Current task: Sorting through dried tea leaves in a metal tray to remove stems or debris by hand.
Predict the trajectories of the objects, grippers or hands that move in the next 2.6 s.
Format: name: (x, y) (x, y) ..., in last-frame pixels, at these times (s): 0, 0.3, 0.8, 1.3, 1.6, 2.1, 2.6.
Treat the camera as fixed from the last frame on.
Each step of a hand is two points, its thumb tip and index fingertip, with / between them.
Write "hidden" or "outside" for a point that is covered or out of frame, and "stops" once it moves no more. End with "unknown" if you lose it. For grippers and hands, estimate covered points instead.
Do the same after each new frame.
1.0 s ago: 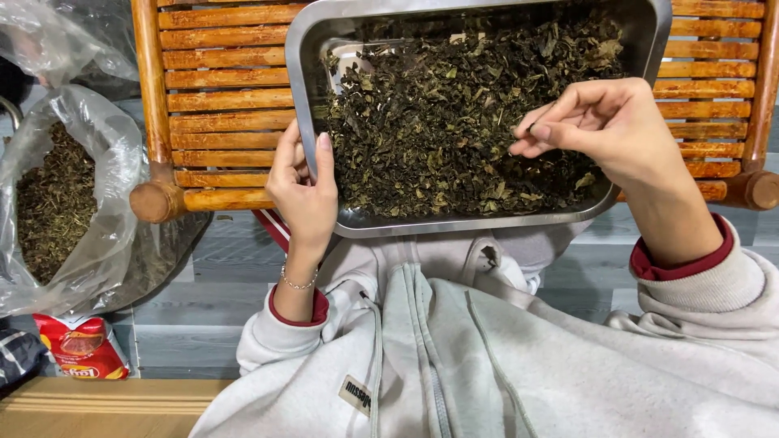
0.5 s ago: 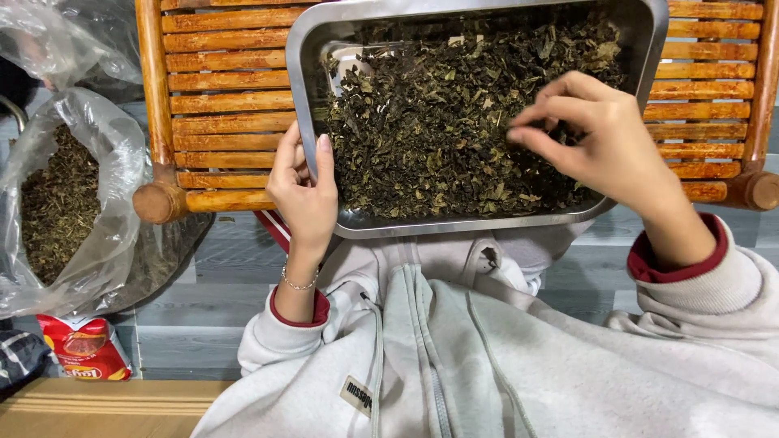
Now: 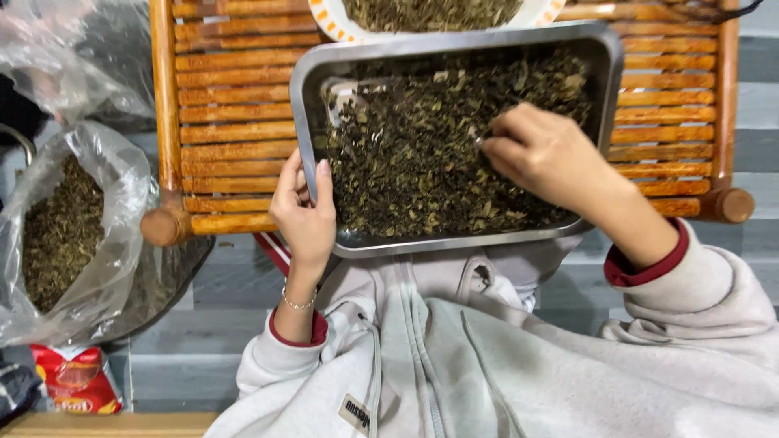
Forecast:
small dried tea stem: hidden hidden hidden (509, 112) (510, 103) (505, 53) hidden
right hand: (489, 146)/(496, 149) (485, 155)/(492, 150) (490, 162)/(490, 153) (516, 113)/(533, 114) (514, 105)/(510, 74) (512, 43)/(517, 50) (536, 33)/(521, 43)

